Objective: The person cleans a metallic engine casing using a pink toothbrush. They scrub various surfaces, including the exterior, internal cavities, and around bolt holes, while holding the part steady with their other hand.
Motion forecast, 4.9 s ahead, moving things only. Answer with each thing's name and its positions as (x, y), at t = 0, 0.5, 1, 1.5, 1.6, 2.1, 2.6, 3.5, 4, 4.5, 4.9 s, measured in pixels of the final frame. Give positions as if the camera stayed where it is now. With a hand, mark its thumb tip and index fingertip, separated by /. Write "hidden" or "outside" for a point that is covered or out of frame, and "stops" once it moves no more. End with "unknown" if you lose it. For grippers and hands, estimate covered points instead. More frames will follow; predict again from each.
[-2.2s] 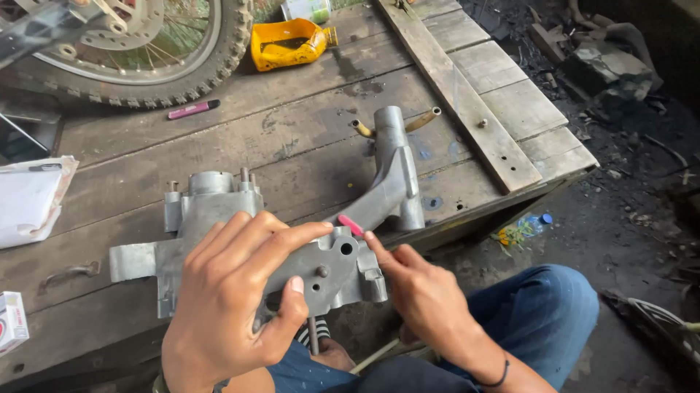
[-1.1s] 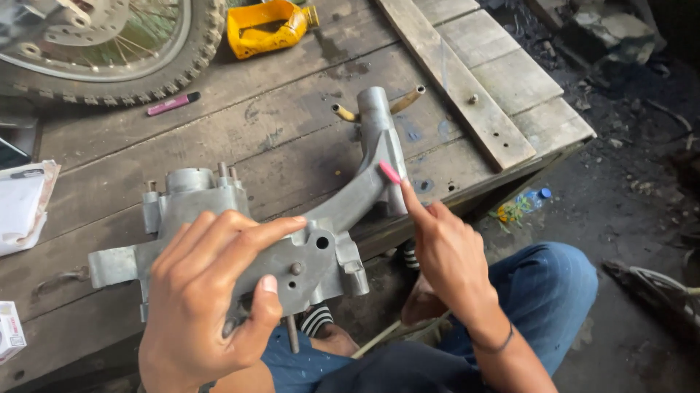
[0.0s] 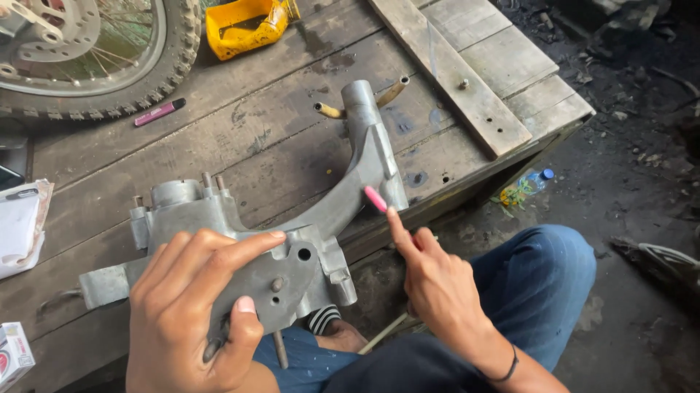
pink toothbrush: (386, 211) (384, 191) (369, 184) (382, 213) (380, 197) (363, 192) (373, 226) (338, 225) (350, 236) (344, 215) (359, 260)
silver metal engine casing: (246, 240) (253, 236) (252, 239) (253, 237) (258, 235) (259, 235) (260, 237) (265, 238) (262, 246) (254, 291) (250, 305)
left hand: (246, 293)/(277, 240) (252, 289)/(281, 239) (249, 288)/(280, 239) (252, 286)/(281, 238) (256, 284)/(282, 238) (254, 287)/(281, 240) (258, 288)/(283, 242) (257, 289)/(267, 228) (258, 289)/(273, 232) (257, 310)/(282, 265) (247, 319)/(267, 263)
right hand: (417, 266)/(392, 213) (418, 240)/(391, 191) (402, 237)/(374, 185) (417, 268)/(389, 216) (415, 250)/(386, 198) (398, 245)/(370, 195) (404, 273)/(378, 228) (373, 282)/(344, 225) (392, 280)/(357, 234) (389, 255)/(350, 211) (366, 268)/(373, 279)

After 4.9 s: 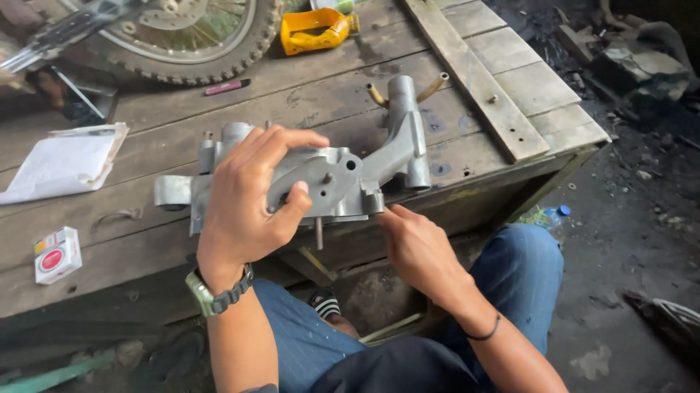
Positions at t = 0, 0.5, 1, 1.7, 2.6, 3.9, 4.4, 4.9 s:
pink toothbrush: (378, 215) (418, 138) (409, 181) (370, 215) (397, 202) (396, 207) (382, 216) (395, 211)
silver metal engine casing: (306, 175) (289, 183) (293, 187) (289, 203) (272, 206) (281, 196) stops
left hand: (305, 179)/(324, 150) (261, 171)/(291, 149) (271, 151)/(270, 177) (271, 158)/(246, 192) (227, 177)/(253, 165) (262, 230)/(255, 162) (263, 223)/(257, 162) (262, 222)/(257, 166)
right hand: (384, 222)/(388, 235) (447, 140)/(426, 143) (411, 188)/(411, 188) (370, 213)/(402, 223) (402, 197)/(404, 198) (400, 197)/(414, 216) (392, 216)/(397, 222) (413, 209)/(404, 217)

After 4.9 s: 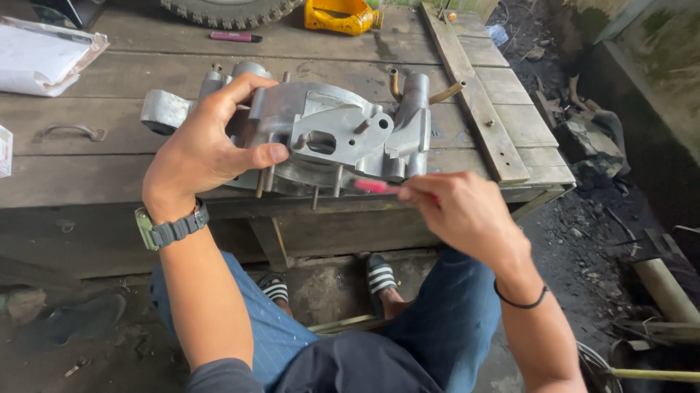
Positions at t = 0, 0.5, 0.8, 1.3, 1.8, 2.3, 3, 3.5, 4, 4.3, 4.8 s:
pink toothbrush: (398, 190) (388, 189) (398, 189) (381, 192) (398, 188) (398, 183) (460, 157) (470, 81) (473, 73) (470, 82) (460, 109)
left hand: (285, 149)/(281, 99) (288, 147)/(281, 107) (285, 146)/(284, 96) (287, 146)/(284, 87) (280, 136)/(278, 88) (271, 130)/(277, 80) (282, 146)/(278, 80) (285, 147)/(280, 85) (284, 138)/(282, 79) (283, 140)/(280, 80) (278, 115)/(280, 65)
right hand: (417, 191)/(404, 198) (393, 191)/(395, 202) (412, 189)/(401, 199) (382, 195)/(406, 210) (404, 189)/(417, 204) (410, 179)/(408, 188) (472, 162)/(456, 160) (455, 85)/(449, 89) (461, 61)/(452, 78) (462, 70)/(448, 85) (449, 112)/(450, 124)

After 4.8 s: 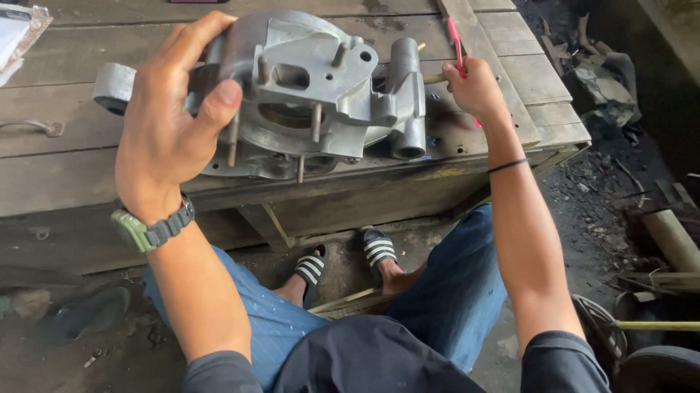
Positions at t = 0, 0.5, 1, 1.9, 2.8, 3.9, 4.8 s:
pink toothbrush: (460, 61) (460, 58) (392, 124) (399, 131) (380, 131) (386, 120) (374, 135)
silver metal engine casing: (279, 95) (273, 87) (275, 83) (273, 82) (281, 82) (278, 82) (271, 84)
left hand: (231, 92)/(234, 23) (222, 56)/outside (224, 57)/outside (210, 55)/(217, 8) (214, 64)/(216, 9) (217, 59)/outside (218, 69)/(214, 8)
right hand: (448, 65)/(450, 79) (456, 62)/(461, 79) (391, 129)/(386, 117) (404, 134)/(404, 131) (377, 132)/(377, 132) (386, 123)/(388, 124) (372, 133)/(374, 138)

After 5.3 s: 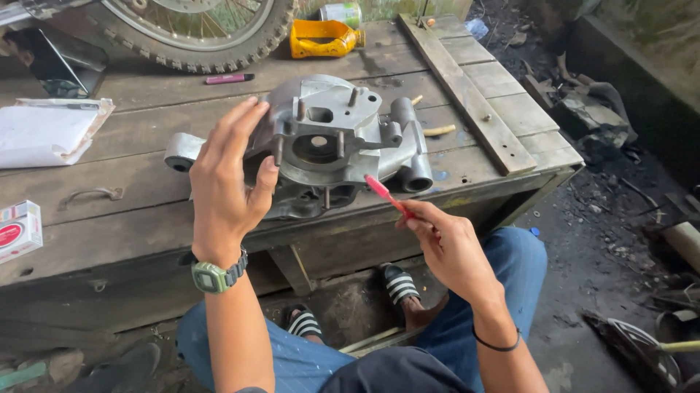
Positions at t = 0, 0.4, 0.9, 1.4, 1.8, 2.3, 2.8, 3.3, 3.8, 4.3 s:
pink toothbrush: (399, 206) (409, 230) (399, 213) (386, 196) (391, 187) (384, 194) (383, 190) (388, 190) stops
left hand: (274, 154)/(267, 105) (283, 149)/(262, 107) (286, 150)/(261, 102) (290, 151)/(264, 104) (289, 148)/(265, 101) (312, 153)/(264, 109) (311, 143)/(279, 80) (312, 145)/(275, 84) stops
right hand: (413, 225)/(397, 202) (423, 243)/(414, 230) (422, 255)/(410, 213) (408, 241)/(396, 195) (409, 228)/(399, 184) (404, 234)/(394, 191) (402, 227)/(391, 186) (416, 224)/(395, 185) (429, 216)/(397, 179) (432, 216)/(397, 181)

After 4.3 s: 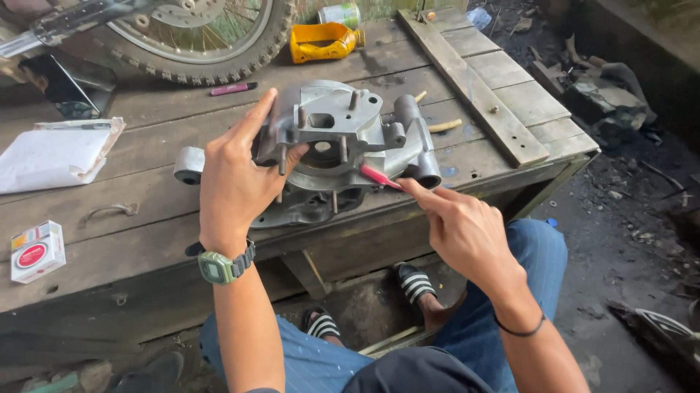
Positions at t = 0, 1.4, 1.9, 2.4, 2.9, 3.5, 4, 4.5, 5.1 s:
right hand: (442, 212)/(404, 179) (424, 218)/(403, 185) (414, 210)/(396, 180) (420, 216)/(406, 183) (421, 209)/(398, 182) (423, 206)/(401, 173) (424, 223)/(404, 186) (418, 207)/(398, 173) (417, 218)/(401, 184)

